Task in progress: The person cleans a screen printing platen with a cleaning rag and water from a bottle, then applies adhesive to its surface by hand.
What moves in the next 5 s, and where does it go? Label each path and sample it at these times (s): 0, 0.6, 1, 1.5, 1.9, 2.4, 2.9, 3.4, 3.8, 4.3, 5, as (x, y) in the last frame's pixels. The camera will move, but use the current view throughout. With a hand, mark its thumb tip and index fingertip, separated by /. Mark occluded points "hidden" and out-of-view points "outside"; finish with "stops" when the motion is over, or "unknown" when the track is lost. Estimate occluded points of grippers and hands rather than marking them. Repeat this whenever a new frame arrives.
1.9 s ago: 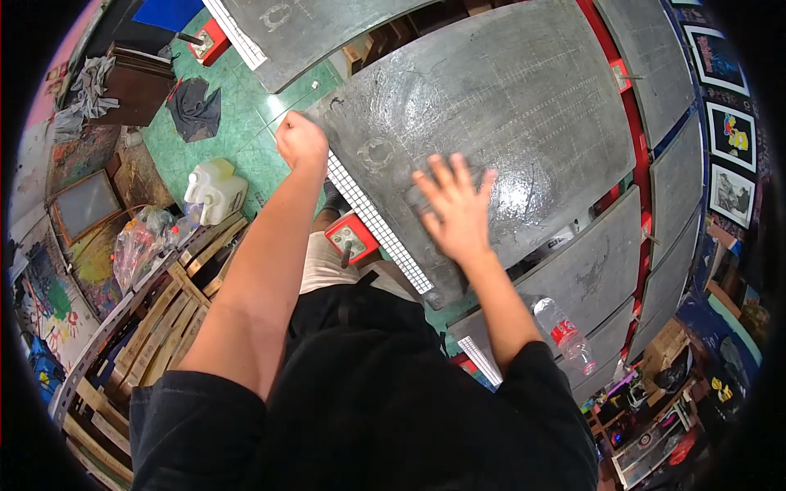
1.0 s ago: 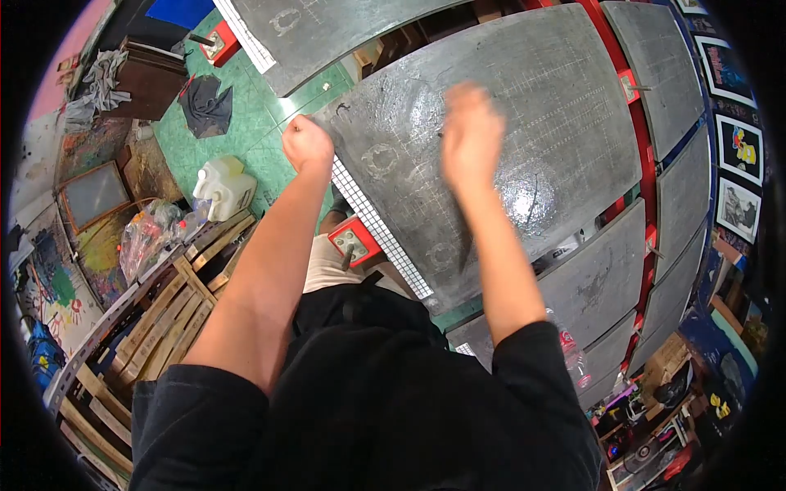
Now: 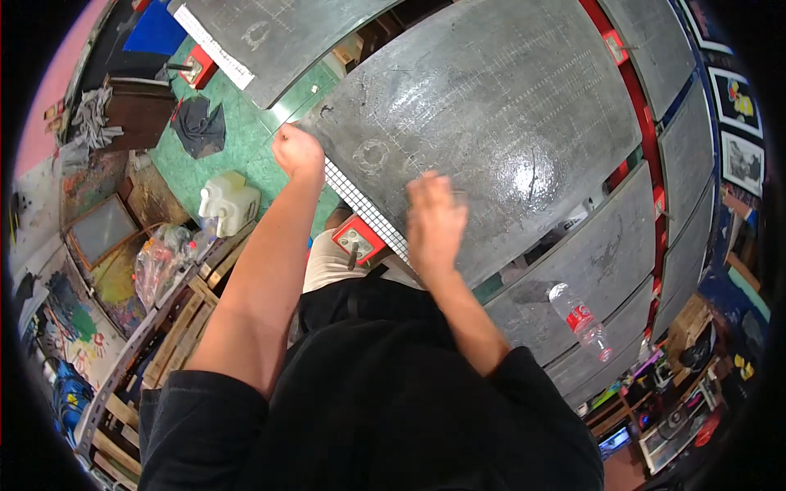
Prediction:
small gray cleaning rag: (308, 134) (309, 139) hidden hidden hidden (303, 129) (446, 176) (503, 123) (503, 50) (463, 72) hidden
left hand: (284, 125)/(295, 129) (282, 125)/(292, 127) (281, 125)/(290, 127) (295, 109)/(304, 118) (291, 105)/(298, 119) (287, 108)/(295, 118) (439, 184)/(455, 171) (490, 138)/(503, 133) (484, 58)/(500, 56) (440, 89)/(459, 86) (438, 274)/(454, 285)
right hand: (416, 215)/(416, 183) (463, 243)/(480, 215) (553, 202)/(576, 191) (564, 194)/(587, 189) (424, 236)/(446, 210) (413, 140)/(437, 106) (499, 287)/(528, 292) unknown

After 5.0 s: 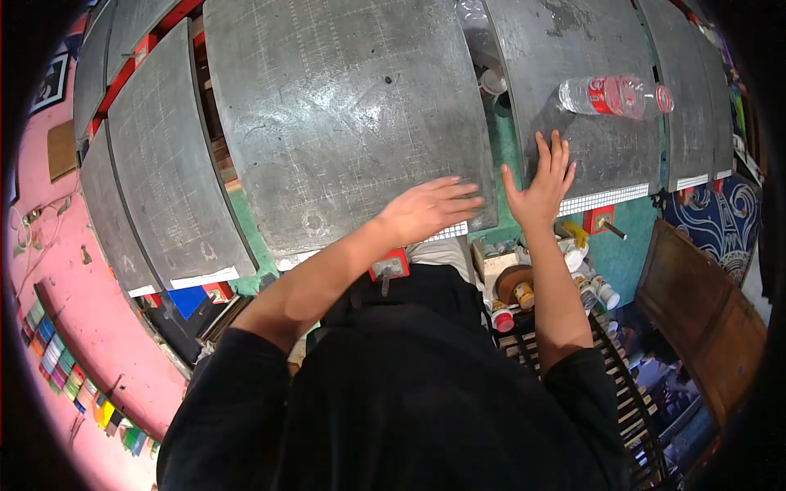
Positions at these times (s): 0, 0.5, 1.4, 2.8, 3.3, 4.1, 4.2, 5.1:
small gray cleaning rag: hidden hidden (407, 191) (469, 204) (425, 197) (273, 155) (282, 123) (376, 182)
left hand: (449, 223)/(473, 214) (464, 222)/(487, 204) (410, 217)/(416, 208) (464, 211)/(466, 202) (410, 199)/(411, 195) (273, 163)/(267, 159) (285, 134)/(280, 129) (365, 196)/(360, 189)

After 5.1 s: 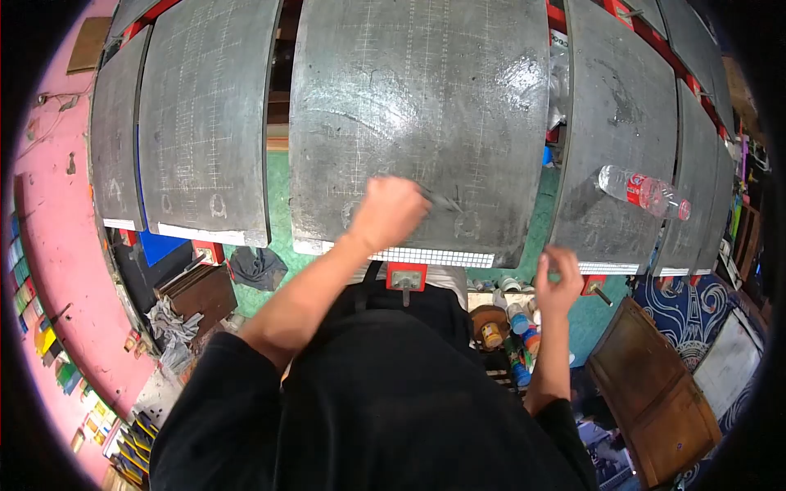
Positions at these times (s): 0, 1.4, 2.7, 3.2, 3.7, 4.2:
small gray cleaning rag: (432, 198) (425, 108) (561, 46) outside hidden hidden
left hand: (417, 207)/(416, 199) (416, 115)/(414, 105) (554, 59)/(554, 53) outside (526, 71)/(527, 63) (516, 189)/(520, 180)
right hand: (539, 260)/(543, 256) (553, 232)/(575, 213) stops

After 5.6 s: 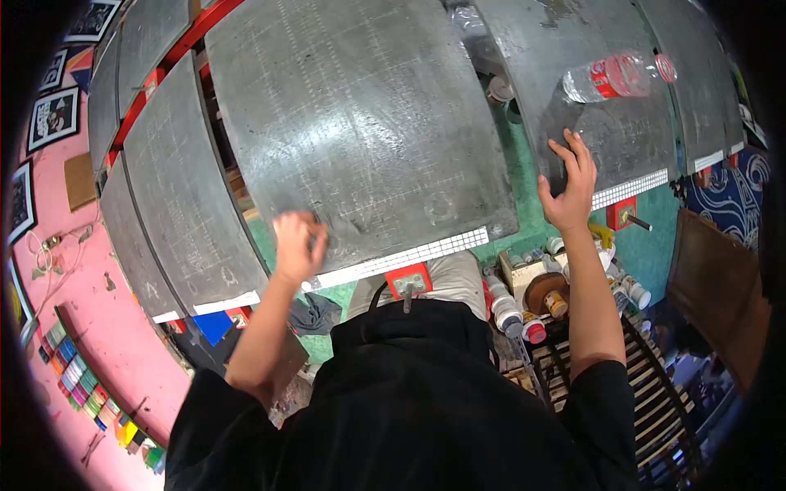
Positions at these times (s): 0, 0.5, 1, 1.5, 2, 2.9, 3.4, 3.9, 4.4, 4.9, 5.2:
small gray cleaning rag: (314, 223) (327, 233) (249, 104) stops
left hand: (322, 231)/(318, 228) (325, 245)/(320, 240) (250, 106)/(240, 105) stops
right hand: (546, 178)/(553, 144) (545, 176)/(551, 144) (544, 175)/(549, 145) (504, 303)/(514, 314) (484, 319)/(494, 297) (482, 311)/(511, 295) (477, 311)/(504, 292) (466, 335)/(471, 331) (484, 283)/(494, 282) (473, 255)/(477, 256) (475, 290)/(480, 291)

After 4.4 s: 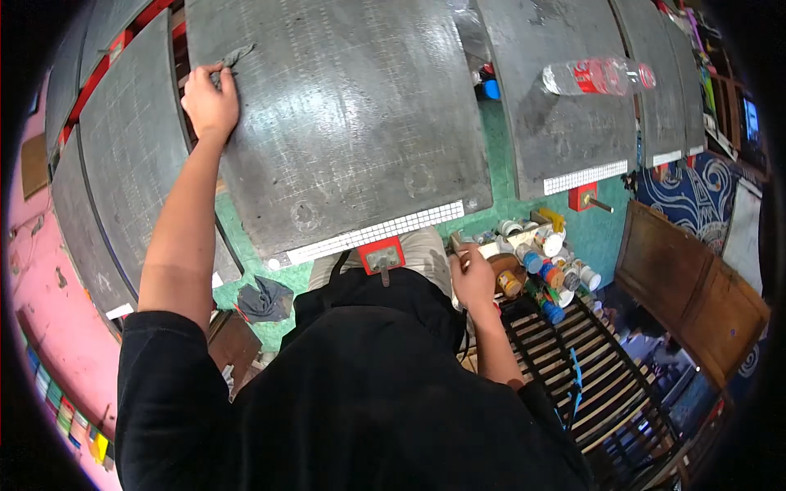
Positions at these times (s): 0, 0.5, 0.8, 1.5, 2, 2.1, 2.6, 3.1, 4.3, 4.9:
small gray cleaning rag: (230, 63) (228, 63) (229, 64) (228, 62) (230, 64) (258, 109) (224, 27) (209, 92) (326, 299) (311, 109)
left hand: (226, 70)/(217, 68) (226, 70)/(218, 67) (226, 69)/(218, 68) (226, 67)/(216, 66) (230, 77)/(223, 77) (263, 130)/(257, 130) (223, 33)/(217, 33) (209, 93)/(204, 93) (390, 365)/(388, 364) (459, 354)/(454, 352)
right hand: (456, 257)/(465, 256) (444, 230)/(448, 231) (443, 266)/(448, 266) (417, 314)/(416, 310) (443, 290)/(447, 278) (474, 273)/(477, 266) (502, 246)/(503, 244) (518, 214)/(516, 207) (329, 290)/(306, 283) (327, 195)/(308, 194)

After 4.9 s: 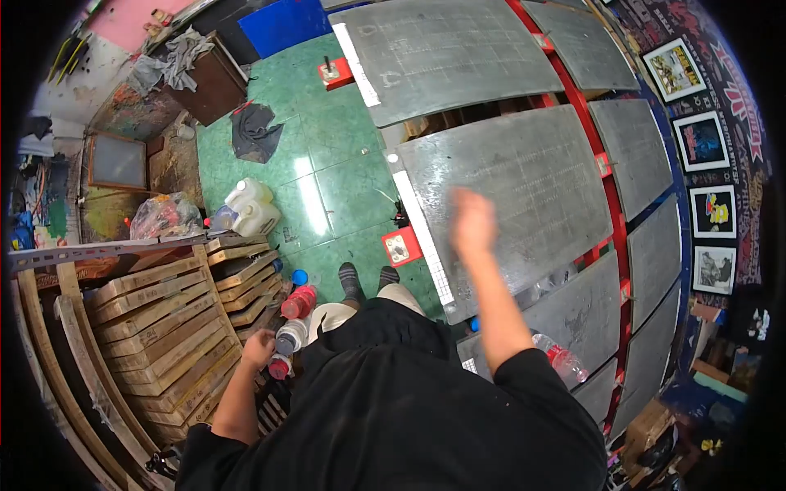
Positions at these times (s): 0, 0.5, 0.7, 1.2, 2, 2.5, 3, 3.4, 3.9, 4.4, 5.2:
small gray cleaning rag: (512, 197) (580, 196) (575, 189) (559, 173) (366, 181) (381, 194) (320, 154) (306, 135) (398, 217) (540, 236) (610, 228)
left hand: (273, 341)/(271, 336) (302, 387)/(300, 383) (301, 375)/(298, 370) (304, 388)/(301, 385) (299, 308)/(295, 295) (363, 208)/(361, 183) (254, 135)/(265, 138) (285, 114)/(287, 120) (374, 251)/(374, 247) (380, 199)/(383, 190) (390, 152)/(399, 157)
right hand: (465, 208)/(460, 193) (584, 194)/(595, 193) (504, 152)/(501, 146) (555, 171)/(567, 169) (391, 159)/(375, 151) (399, 209)/(404, 170) (388, 174)/(401, 163) (369, 185)/(388, 168) (418, 207)/(407, 190) (548, 233)/(554, 232) (604, 232)/(610, 229)

